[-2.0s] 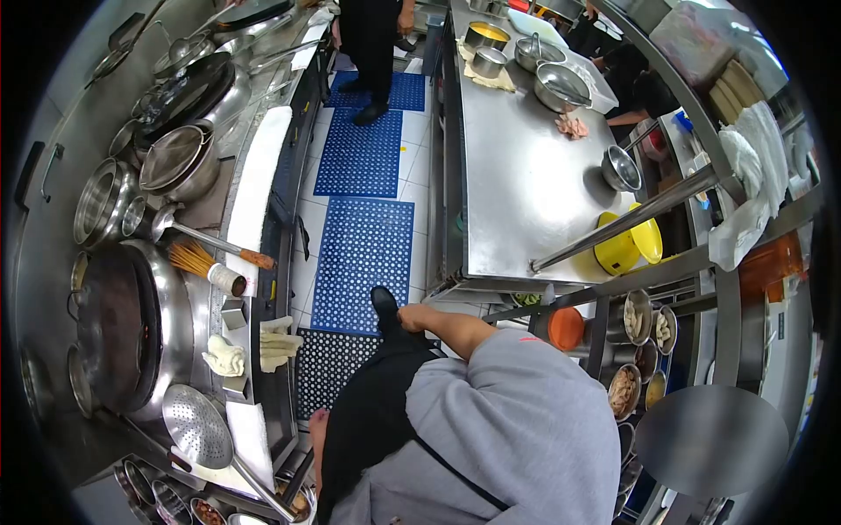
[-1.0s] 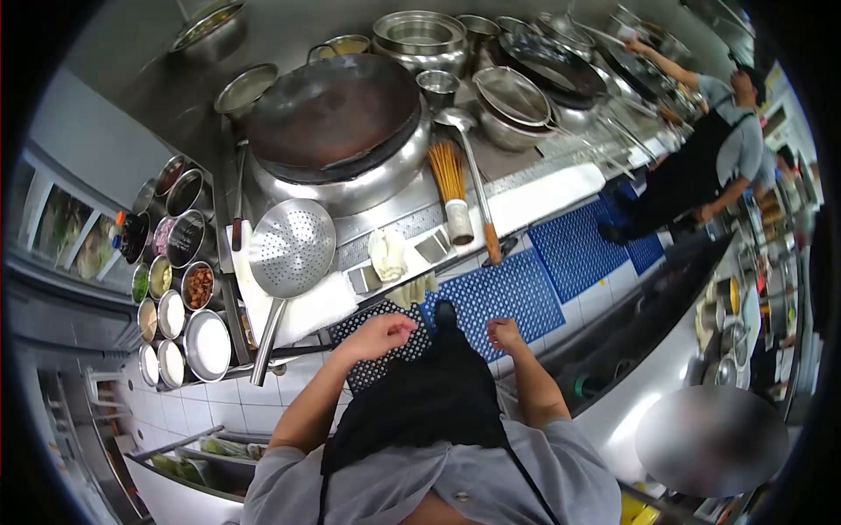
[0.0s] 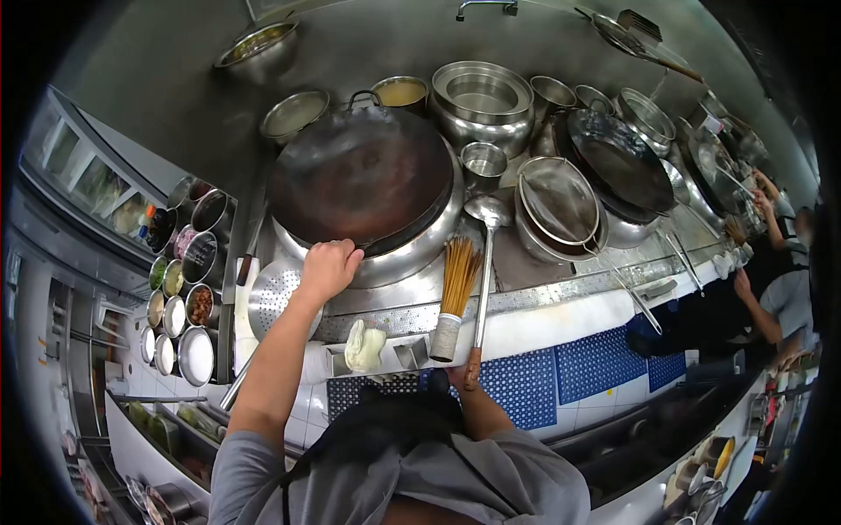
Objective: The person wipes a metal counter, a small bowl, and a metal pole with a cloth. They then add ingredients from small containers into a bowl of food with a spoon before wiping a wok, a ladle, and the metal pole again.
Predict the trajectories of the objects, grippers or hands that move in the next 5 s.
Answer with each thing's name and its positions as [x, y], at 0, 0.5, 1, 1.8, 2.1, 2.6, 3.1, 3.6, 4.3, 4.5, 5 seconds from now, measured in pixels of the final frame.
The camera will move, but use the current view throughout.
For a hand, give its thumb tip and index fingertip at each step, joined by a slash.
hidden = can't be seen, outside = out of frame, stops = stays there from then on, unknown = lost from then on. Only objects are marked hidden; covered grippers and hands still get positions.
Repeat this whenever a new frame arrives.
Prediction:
long metal ladle with wooden handle: [485, 286] [485, 286] [484, 276] [486, 67] [501, 98] [496, 245] [475, 320] stops
long pale yellow towel: [393, 374] [393, 374] [393, 374] [393, 374] [393, 374] [393, 374] [393, 374] [399, 373] [402, 382] [403, 387] [415, 390]
left hand: [360, 253]/[347, 258] [361, 252]/[349, 256] [361, 253]/[350, 256] [361, 251]/[348, 257] [362, 251]/[349, 257] [360, 257]/[348, 257] [361, 255]/[350, 255] [357, 277]/[344, 279] [357, 259]/[343, 260] [362, 255]/[348, 254] [367, 253]/[349, 250]
right hand: [439, 362]/[448, 345] [482, 365]/[488, 365] [466, 347]/[475, 346] [474, 80]/[476, 81] [498, 124]/[500, 126] [478, 339]/[496, 313] [475, 384]/[471, 377] [397, 386]/[409, 376] [402, 406]/[408, 397] [406, 408]/[416, 400] [432, 418]/[434, 417]

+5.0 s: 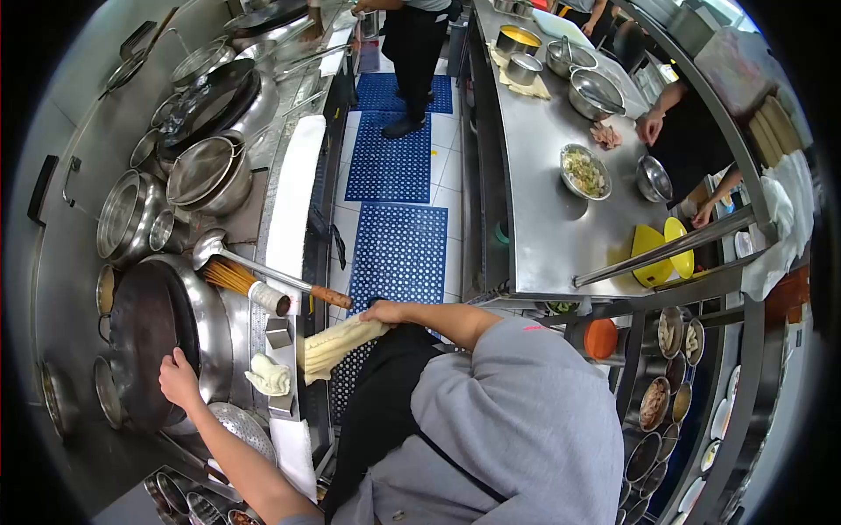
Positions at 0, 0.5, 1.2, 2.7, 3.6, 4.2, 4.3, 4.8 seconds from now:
long pale yellow towel: [339, 341] [337, 343] [343, 338] [325, 357] stops
metal bowl of rice and chopped vegetables: [585, 172] [585, 172] [585, 172] [585, 172] [585, 172] [570, 169] [540, 168] [337, 341]
left hand: [176, 348]/[176, 364] [174, 350]/[175, 360] [178, 357]/[181, 367] [344, 356]/[331, 353] [372, 417]/[368, 413] [394, 360]/[393, 352] [402, 342]/[401, 334] [351, 359]/[355, 364]
right hand: [361, 328]/[368, 327] [383, 332]/[384, 323] [388, 325]/[393, 324] [368, 384]/[362, 376] [531, 181]/[518, 185] [564, 188]/[567, 188] [544, 194]/[547, 190] [384, 289]/[389, 284]

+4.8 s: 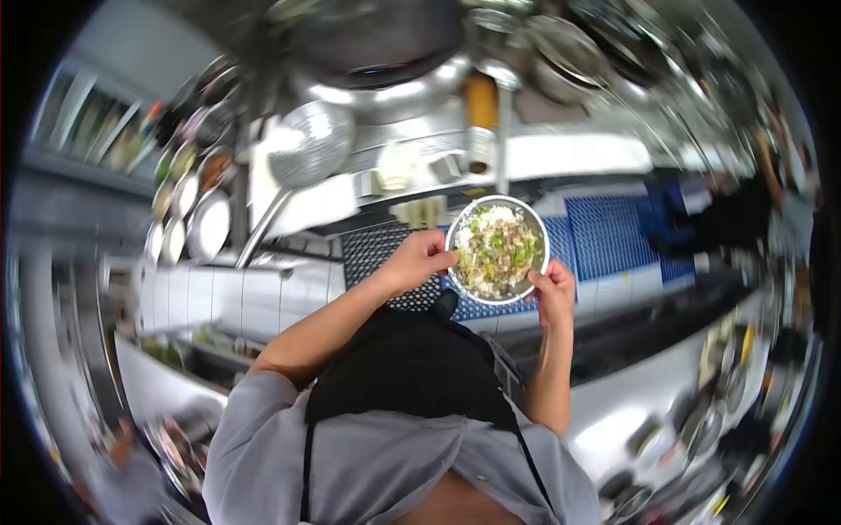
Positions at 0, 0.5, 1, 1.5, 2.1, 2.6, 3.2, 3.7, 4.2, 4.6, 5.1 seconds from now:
metal bowl of rice and chopped vegetables: [497, 249] [221, 252] [157, 303] [163, 322] [145, 297] [150, 295] [148, 297] [140, 259] [141, 310] [149, 314] [153, 315]
small metal spoon: hidden [171, 205] [171, 205] [151, 226] [166, 207] [180, 191] [180, 187] [147, 177] [182, 213] [176, 230] [177, 237]
left hand: [459, 258]/[452, 263] [219, 284]/[219, 298] [176, 332]/[176, 343] [180, 349]/[180, 359] [162, 324]/[161, 332] [165, 325]/[163, 333] [164, 325]/[161, 332] [155, 281]/[153, 287] [154, 337]/[152, 344] [162, 342]/[160, 349] [165, 342]/[163, 351]
right hand: [535, 277]/[540, 281] [268, 228]/[280, 226] [166, 265]/[179, 267] [147, 225]/[148, 219] [147, 207]/[145, 206] [163, 186]/[167, 186] [165, 177]/[167, 179] [125, 182]/[128, 179] [157, 212]/[161, 211] [156, 233]/[159, 231] [157, 236]/[160, 236]

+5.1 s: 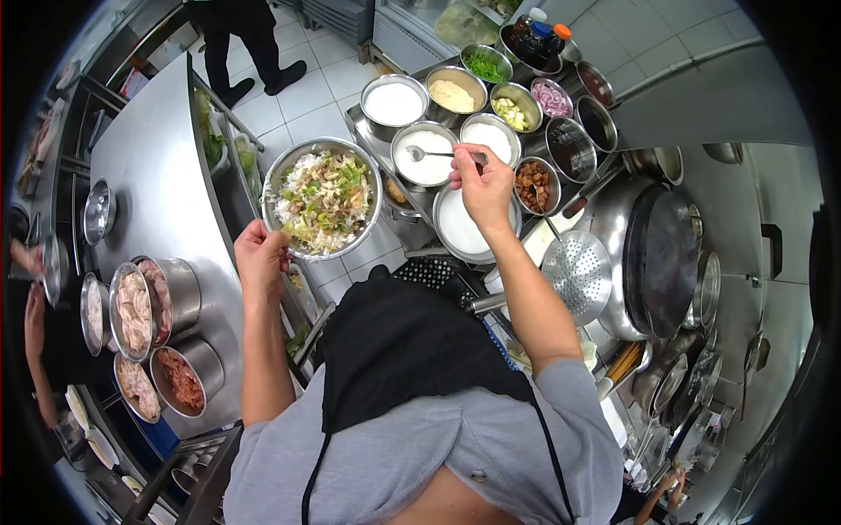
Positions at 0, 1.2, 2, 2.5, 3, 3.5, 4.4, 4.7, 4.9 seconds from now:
metal bowl of rice and chopped vegetables: [322, 198] [349, 190] [328, 201] [336, 184] [352, 151] [321, 171] [388, 157] [505, 240] [588, 362]
small metal spoon: [439, 154] [442, 109] [412, 93] [446, 93] [469, 140] [447, 155] [459, 157] hidden hidden
left hand: [284, 232]/[271, 242] [310, 223]/[298, 227] [296, 236]/[286, 242] [303, 220]/[291, 228] [312, 185]/[301, 189] [285, 206]/[273, 215] [327, 184]/[316, 188] [428, 232]/[428, 224] [543, 331]/[549, 327]
right hand: [460, 151]/[455, 150] [464, 118]/[462, 113] [428, 88]/[425, 88] [484, 92]/[479, 91] [492, 141]/[490, 137] [481, 148]/[475, 148] [463, 167]/[477, 156] [530, 264]/[536, 249] [557, 377]/[560, 365]

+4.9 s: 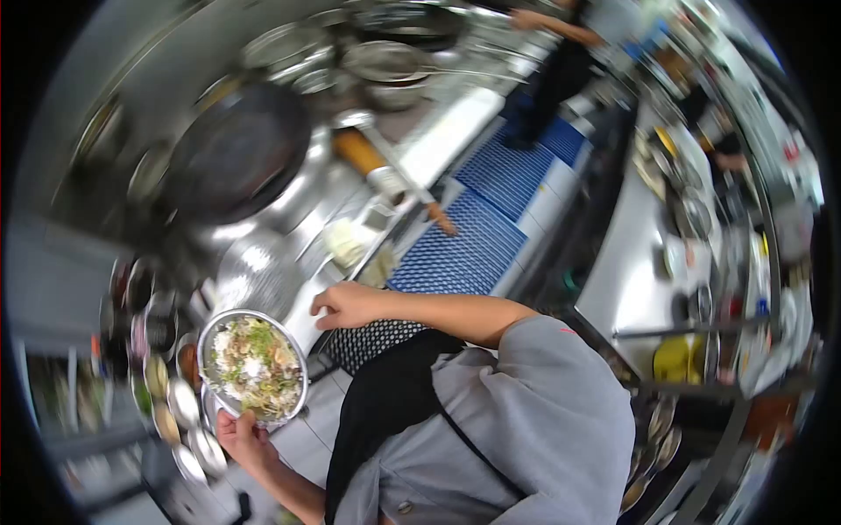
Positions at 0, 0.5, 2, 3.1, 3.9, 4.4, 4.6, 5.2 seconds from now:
metal bowl of rice and chopped vegetables: [252, 369] [590, 222] hidden [635, 264] stops
folded cream cloth: [346, 241] [346, 241] [346, 241] [346, 241] [336, 232] [359, 295] [368, 293] [368, 299]
left hand: [249, 413]/[242, 412] [558, 225]/[556, 221] [394, 272]/[393, 271] [389, 300]/[384, 292] [345, 231]/[321, 224] [350, 284]/[357, 275] [343, 286]/[358, 274] [343, 314]/[345, 295]
right hand: [324, 328]/[320, 315] [558, 286]/[560, 282] [494, 281]/[500, 277] [413, 239]/[402, 223] [461, 238]/[459, 228] [414, 264]/[407, 261] [373, 290]/[363, 272] [378, 279]/[375, 270]

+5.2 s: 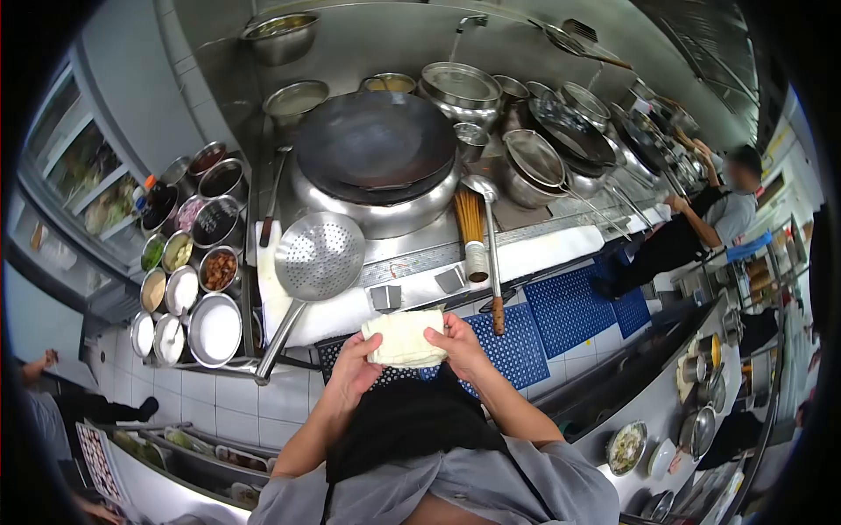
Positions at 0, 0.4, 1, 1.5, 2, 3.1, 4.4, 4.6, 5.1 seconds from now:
folded cream cloth: [405, 339] [409, 348] [377, 344] [392, 282] [415, 189] stops
bamboo wok brush: [472, 235] [472, 235] [472, 235] [469, 228] [503, 173] [349, 160] [391, 156] [457, 119] [475, 240]
left hand: [379, 336]/[390, 323] [398, 339]/[404, 331] [389, 345]/[388, 329] [407, 283]/[401, 269] [418, 203]/[403, 177] [418, 202]/[407, 182] stops
right hand: [426, 329]/[428, 321] [421, 315]/[407, 331] [496, 307]/[500, 279] [473, 254]/[485, 240] [517, 204]/[516, 177] [389, 154]/[386, 141] [411, 161]/[414, 147] [470, 125]/[474, 115] [482, 279]/[495, 253]

